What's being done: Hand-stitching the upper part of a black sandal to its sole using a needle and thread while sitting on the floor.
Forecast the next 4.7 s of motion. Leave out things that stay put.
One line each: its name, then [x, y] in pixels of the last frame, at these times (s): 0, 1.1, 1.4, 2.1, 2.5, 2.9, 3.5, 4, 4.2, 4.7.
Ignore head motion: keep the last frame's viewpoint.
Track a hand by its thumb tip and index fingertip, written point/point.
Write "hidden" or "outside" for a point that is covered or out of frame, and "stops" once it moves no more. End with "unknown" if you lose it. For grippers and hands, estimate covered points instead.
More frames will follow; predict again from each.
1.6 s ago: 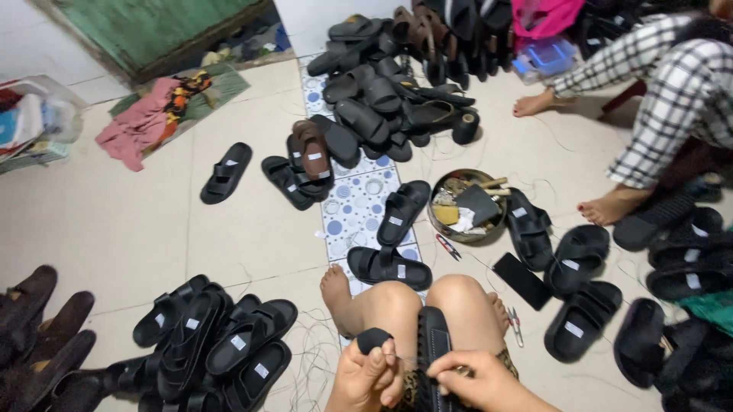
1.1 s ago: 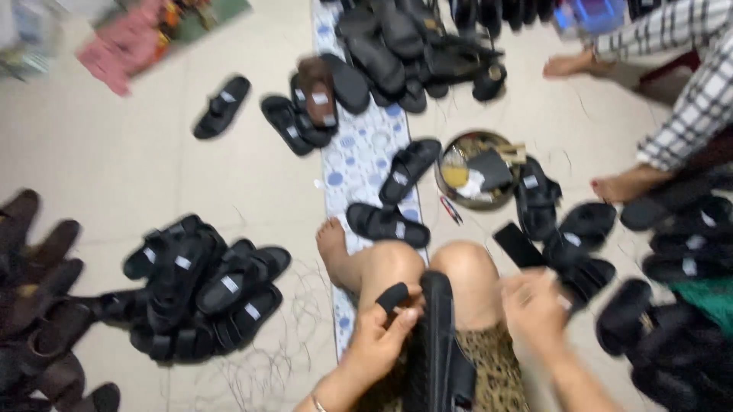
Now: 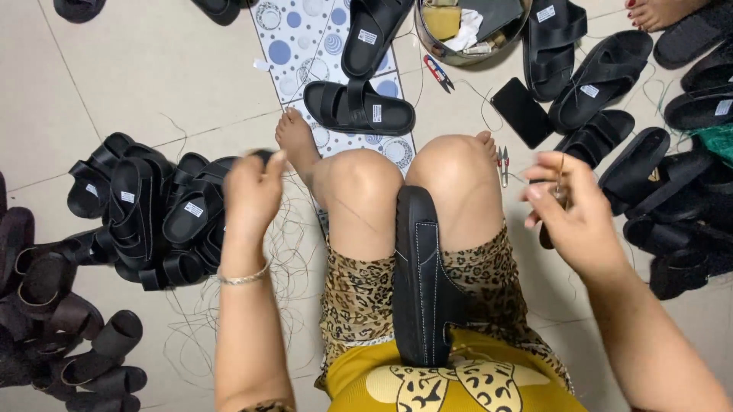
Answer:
stitching awl with brass-ended handle: [557, 197] [438, 242] [453, 254] [501, 260] [450, 251] hidden hidden hidden hidden hidden
long sewing thread: [366, 223] [475, 219] [406, 253] [455, 257] [406, 245] [423, 267] [385, 213] [406, 243] [349, 191] [349, 191]
left hand: [282, 152]/[265, 185] [418, 280]/[396, 212] [386, 279]/[394, 271] [358, 245]/[331, 202] [390, 269]/[394, 249] [395, 301]/[407, 304] [336, 89]/[360, 92] [407, 238]/[395, 197] [419, 277]/[410, 190] [422, 268]/[410, 194]
right hand: [533, 187]/[542, 157] [431, 249]/[423, 227] [446, 268]/[435, 233] [471, 271]/[472, 283] [454, 258]/[447, 238] [726, 131]/[719, 122] [486, 217]/[487, 263] [473, 259]/[451, 240] [468, 256]/[440, 241] [458, 250]/[431, 238]

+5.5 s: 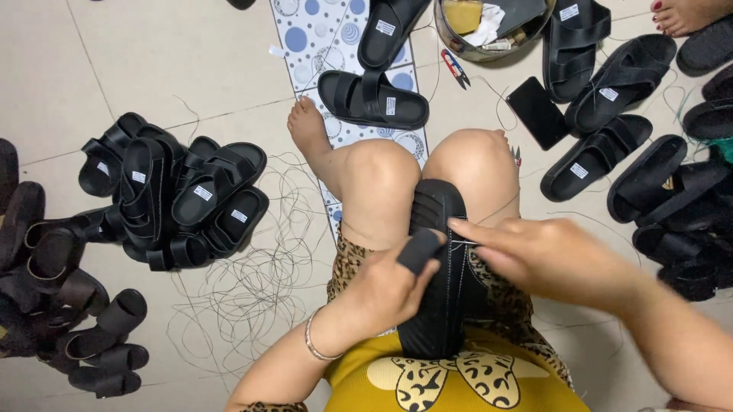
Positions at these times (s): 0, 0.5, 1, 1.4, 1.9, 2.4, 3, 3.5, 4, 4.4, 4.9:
stitching awl with brass-ended handle: [467, 243] [507, 252] [555, 263] [547, 278] [495, 282] [653, 137] [498, 263] [484, 256] [470, 249] [460, 244] [444, 231]
long sewing thread: [493, 213] [389, 238] [394, 234] [404, 236] [420, 238] [418, 228] [457, 250] [419, 268] [415, 245] [497, 222] [423, 224]
left hand: [435, 265]/[440, 235] [354, 233]/[351, 208] [358, 230]/[353, 200] [378, 237]/[378, 212] [391, 243]/[394, 223] [305, 216]/[302, 225] [421, 298]/[444, 265] [415, 286]/[372, 296] [408, 251]/[397, 195] [428, 271]/[428, 189] [437, 265]/[427, 185]
right hand: [486, 258]/[456, 227] [563, 352]/[557, 357] [526, 276]/[530, 284] [511, 288]/[517, 301] [473, 281]/[467, 288] [636, 118]/[649, 130] [476, 266]/[469, 267] [492, 204]/[509, 247] [484, 265]/[454, 233] [488, 257]/[454, 240] [442, 236]/[445, 220]

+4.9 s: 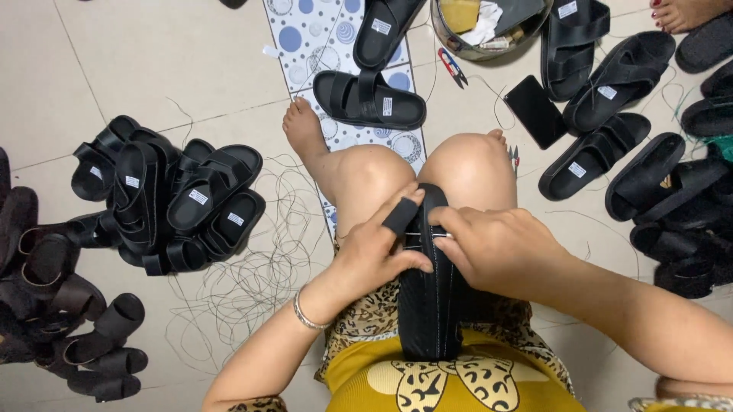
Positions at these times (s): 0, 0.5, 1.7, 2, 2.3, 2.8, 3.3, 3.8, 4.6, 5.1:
stitching awl with brass-ended handle: [442, 235] [455, 241] [435, 233] [453, 243] [621, 209] [456, 245] [442, 237] [506, 253] [605, 219] [672, 195]
long sewing thread: [421, 226] [358, 228] [356, 237] [356, 230] [394, 244] [352, 239] [348, 231] [392, 236] [461, 231] [399, 227]
left hand: [435, 269]/[424, 188] [430, 256]/[412, 268] [415, 254]/[411, 216] [396, 240]/[387, 243] [365, 234]/[348, 188] [422, 257]/[423, 214] [409, 252]/[425, 207] [335, 233]/[328, 204] [382, 243]/[389, 224] [266, 212]/[265, 197]
right hand: [440, 240]/[442, 223] [456, 247]/[447, 221] [437, 240]/[433, 223] [454, 248]/[443, 226] [618, 217]/[600, 180] [473, 252]/[448, 236] [444, 243]/[438, 217] [479, 256]/[462, 245] [497, 242]/[491, 234] [702, 150]/[727, 135]

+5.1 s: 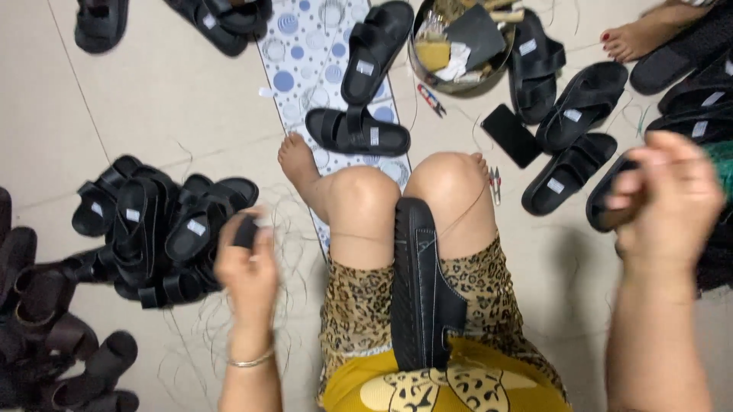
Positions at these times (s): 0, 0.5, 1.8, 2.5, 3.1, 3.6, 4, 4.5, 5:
stitching awl with brass-ended handle: [624, 195] [475, 276] [448, 248] [435, 235] [450, 241] [493, 246] [472, 241] [470, 246] [627, 154]
long sewing thread: [384, 238] [427, 250] hidden hidden [342, 247] [376, 232] [396, 234] stops
left hand: [260, 229]/[259, 216] [411, 294]/[393, 222] [417, 271]/[405, 196] [422, 272]/[397, 207] [424, 260]/[411, 256] [333, 228]/[318, 197] [371, 251]/[370, 232] [381, 261]/[379, 244] [303, 226]/[307, 219]
right hand: [641, 153]/[659, 139] [447, 278]/[441, 275] [465, 255]/[432, 236] [433, 242]/[428, 219] [462, 250]/[446, 237] [469, 256]/[465, 263] [474, 245]/[461, 228] [465, 248]/[461, 242] [597, 140]/[597, 140]

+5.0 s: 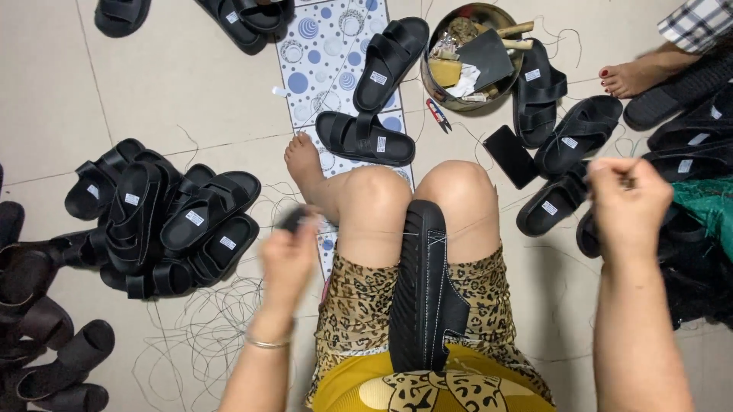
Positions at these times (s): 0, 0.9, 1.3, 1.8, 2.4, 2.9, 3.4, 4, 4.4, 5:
stitching awl with brass-ended handle: [624, 180] [503, 267] [485, 242] [614, 186] [462, 248] [451, 242] [440, 237] [479, 236] [507, 235] [490, 217]
long sewing thread: [407, 233] [451, 258] [429, 265] [413, 247] hidden hidden hidden [355, 232] [386, 231] [386, 229]
left hand: [314, 221]/[317, 214] [408, 257]/[386, 234] [419, 283]/[380, 296] [273, 236]/[286, 228] [420, 271]/[412, 203] [422, 269]/[414, 211] [429, 266]/[394, 253] [421, 257]/[422, 232] [349, 216]/[342, 193] [458, 263]/[453, 282]
right hand: [597, 165]/[597, 165] [468, 256]/[449, 260] [480, 212]/[468, 240] [602, 179]/[625, 147] [477, 257]/[440, 238] [485, 248]/[438, 227] [442, 243]/[439, 226] [496, 247]/[448, 229] [483, 242]/[472, 240] [462, 226]/[451, 231]

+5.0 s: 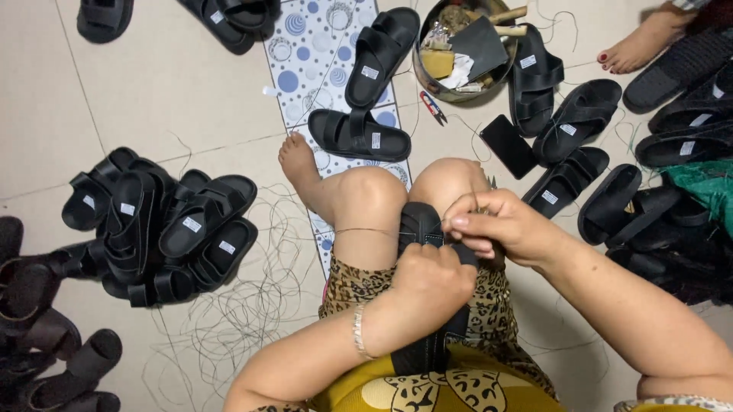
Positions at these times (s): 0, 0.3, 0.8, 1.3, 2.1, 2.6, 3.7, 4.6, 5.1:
stitching awl with brass-ended handle: [483, 214] [484, 222] [486, 235] [506, 261] [464, 209] hidden [428, 237] [576, 233] [510, 231]
long sewing thread: [378, 231] [411, 234] [435, 234] [453, 244] [380, 200] [389, 224] [429, 191] [420, 242] [453, 245]
left hand: [453, 262]/[449, 281] [402, 224]/[404, 239] [398, 231]/[401, 229] [406, 220]/[429, 226] [344, 111]/[359, 123] [378, 220]/[367, 184] [423, 272]/[407, 208] [384, 249]/[388, 223] [435, 249]/[404, 258]
right hand: [455, 224]/[444, 230] [419, 247]/[413, 243] [459, 240]/[443, 207] [473, 264]/[471, 271] [439, 199]/[433, 229] [467, 264]/[442, 231] [430, 244]/[424, 227] [565, 255]/[540, 192] [472, 231]/[466, 227]

